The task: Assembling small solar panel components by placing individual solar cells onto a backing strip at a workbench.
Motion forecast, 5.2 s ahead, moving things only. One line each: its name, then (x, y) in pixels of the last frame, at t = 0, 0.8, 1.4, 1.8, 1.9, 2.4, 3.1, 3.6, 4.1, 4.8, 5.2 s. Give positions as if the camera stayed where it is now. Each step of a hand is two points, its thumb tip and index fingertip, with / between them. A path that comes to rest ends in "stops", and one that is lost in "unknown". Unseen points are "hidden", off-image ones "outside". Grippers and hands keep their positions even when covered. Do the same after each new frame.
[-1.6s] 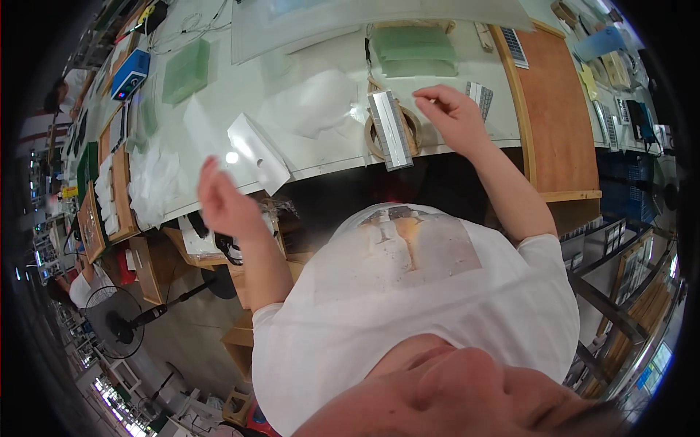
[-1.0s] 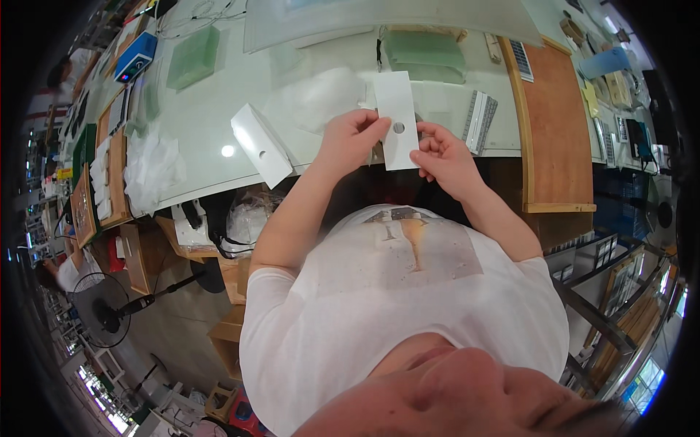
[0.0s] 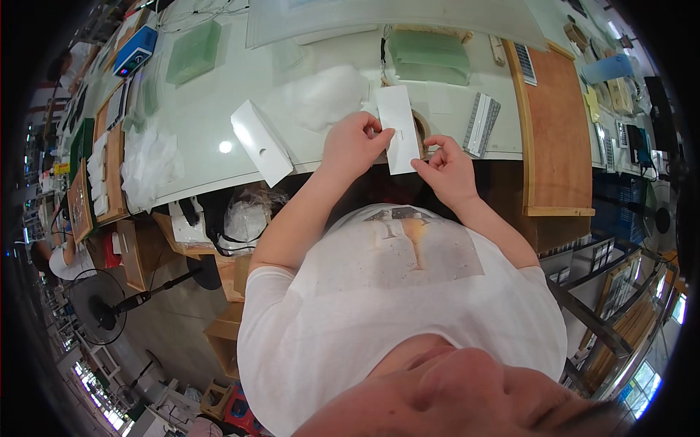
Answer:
solar cell strip panel: hidden (396, 138) (393, 139) (392, 137) (392, 137) (516, 103) (529, 89) (521, 62) (522, 58) (521, 52) (526, 63)
left hand: (389, 135)/(377, 138) (368, 133)/(361, 119) (353, 146)/(353, 146) (354, 145)/(354, 146) (355, 144)/(355, 145) (360, 156)/(354, 150) (363, 166)/(359, 151) (359, 159)/(356, 155) (361, 157)/(356, 154) (364, 159)/(358, 152) (372, 169)/(361, 149)
right hand: (417, 165)/(425, 148) (432, 143)/(438, 129) (439, 138)/(440, 126) (439, 136)/(440, 123) (440, 135)/(440, 123) (540, 122)/(539, 119) (549, 117)/(550, 111) (535, 81)/(534, 78) (514, 65)/(533, 67) (505, 72)/(512, 65) (458, 71)/(462, 64)

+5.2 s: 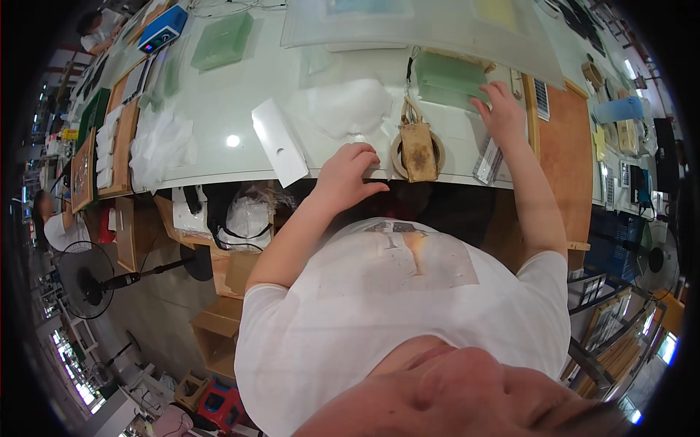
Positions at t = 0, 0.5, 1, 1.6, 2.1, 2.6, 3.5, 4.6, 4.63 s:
clear glass plate: hidden (459, 91) (469, 89) (423, 159) (432, 159) stops
translucent film strip: hidden (370, 148) (328, 149) (343, 153) (414, 170) (422, 154) stops
solar cell strip panel: (488, 163) (488, 163) (488, 163) (488, 163) (488, 163) (488, 163) (488, 163) (485, 143) (479, 144)
left hand: (384, 183)/(377, 162) (357, 162)/(355, 157) (310, 154)/(315, 149) (325, 151)/(326, 151) (394, 144)/(395, 147) (406, 122)/(398, 122) (407, 123)/(397, 121) (400, 198)/(406, 190) (399, 198)/(405, 191)
right hand: (478, 100)/(483, 94) (476, 97)/(485, 95) (485, 85)/(487, 82) (438, 172)/(442, 163) (424, 190)/(423, 161) (433, 175)/(441, 164) (429, 180)/(439, 170) (498, 125)/(499, 117) (494, 124)/(495, 115)

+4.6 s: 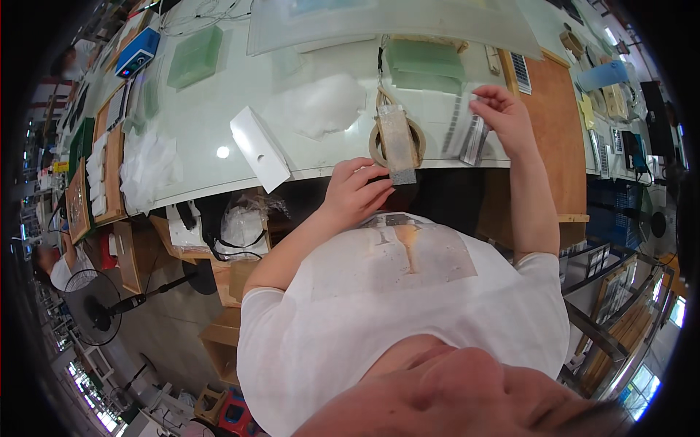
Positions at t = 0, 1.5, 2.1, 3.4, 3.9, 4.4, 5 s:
solar cell strip panel: (459, 126) (398, 143) (398, 143) (398, 144) hidden hidden hidden
white backing sheet with hole: (259, 150) (259, 150) (259, 150) (249, 145) (387, 121) (397, 141) (397, 143)
right hand: (473, 103)/(473, 94) (419, 106)/(414, 96) (416, 112)/(407, 108) (439, 113)/(432, 107) (402, 149)/(395, 144) (415, 173)/(420, 153) (414, 174)/(419, 159)

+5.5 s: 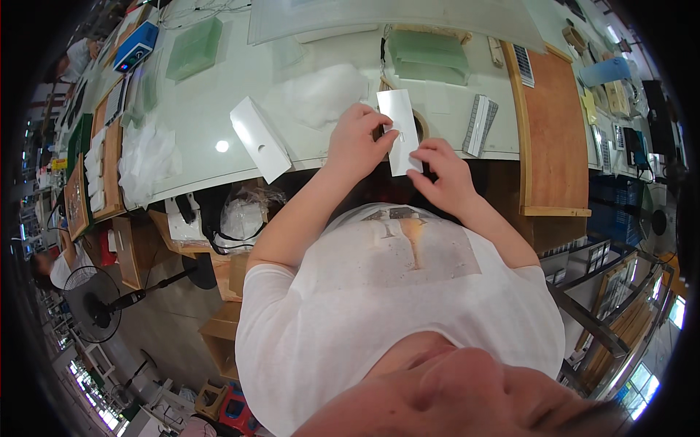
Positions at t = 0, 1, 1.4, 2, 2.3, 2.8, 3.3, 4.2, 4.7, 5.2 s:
white backing sheet with hole: (400, 132) hidden hidden hidden hidden (405, 166) hidden hidden hidden hidden
left hand: (393, 134)/(384, 130) (362, 147)/(373, 141) (361, 152)/(372, 145) (360, 152)/(372, 144) (359, 156)/(371, 145) (355, 172)/(373, 176) (363, 146)/(366, 144) (353, 150)/(354, 147) stops
right hand: (416, 172)/(419, 155) (449, 137)/(440, 140) (456, 142)/(444, 138) (448, 142)/(440, 143) (449, 147)/(445, 140) (454, 166)/(454, 160) (434, 142)/(434, 134) (442, 144)/(439, 143) (439, 144)/(436, 147) (438, 141)/(440, 138)

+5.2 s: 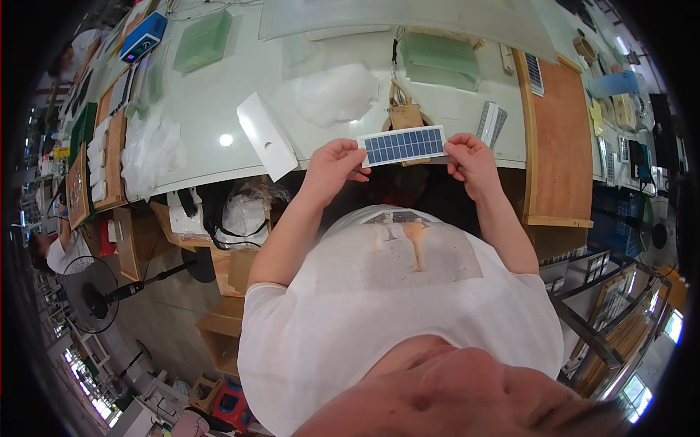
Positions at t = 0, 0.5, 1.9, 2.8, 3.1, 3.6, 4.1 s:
solar cell strip panel: (402, 145) (414, 137) (536, 74) stops
clear glass plate: hidden hidden hidden (430, 139) (414, 143) stops
translucent film strip: hidden hidden hidden hidden (314, 117) (303, 111) (381, 152)
left hand: (363, 151)/(364, 149) (374, 140)/(369, 142) (370, 163)/(368, 165) (304, 123)/(305, 109) (302, 117)/(304, 113) (280, 107)/(276, 97) (364, 139)/(370, 134)
right hand: (446, 146)/(449, 144) (451, 139)/(451, 127) (476, 90)/(484, 77) (448, 148)/(446, 140) (435, 166)/(436, 156) (431, 164)/(432, 157) (426, 169)/(430, 144)

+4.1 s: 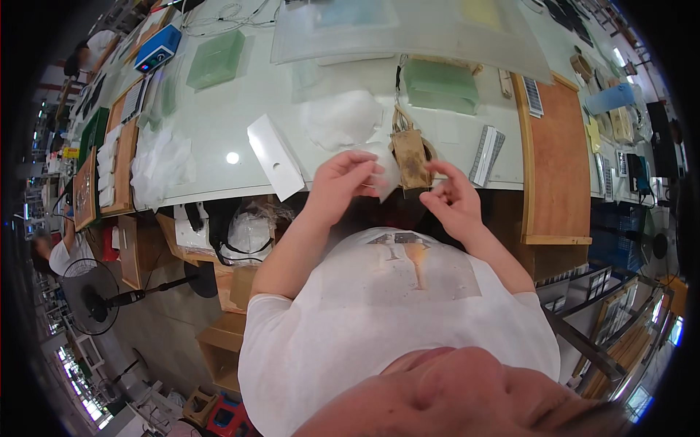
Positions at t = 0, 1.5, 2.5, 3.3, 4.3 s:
translucent film strip: (384, 175) (414, 158) stops
left hand: (368, 162)/(374, 157) (404, 152)/(394, 153) (409, 199)/(415, 184) (404, 203)/(403, 193) (401, 121)/(398, 120)
right hand: (426, 192)/(430, 167) (425, 195)/(432, 184) (441, 199)/(444, 187) (441, 200)/(445, 184) (434, 201)/(434, 189)

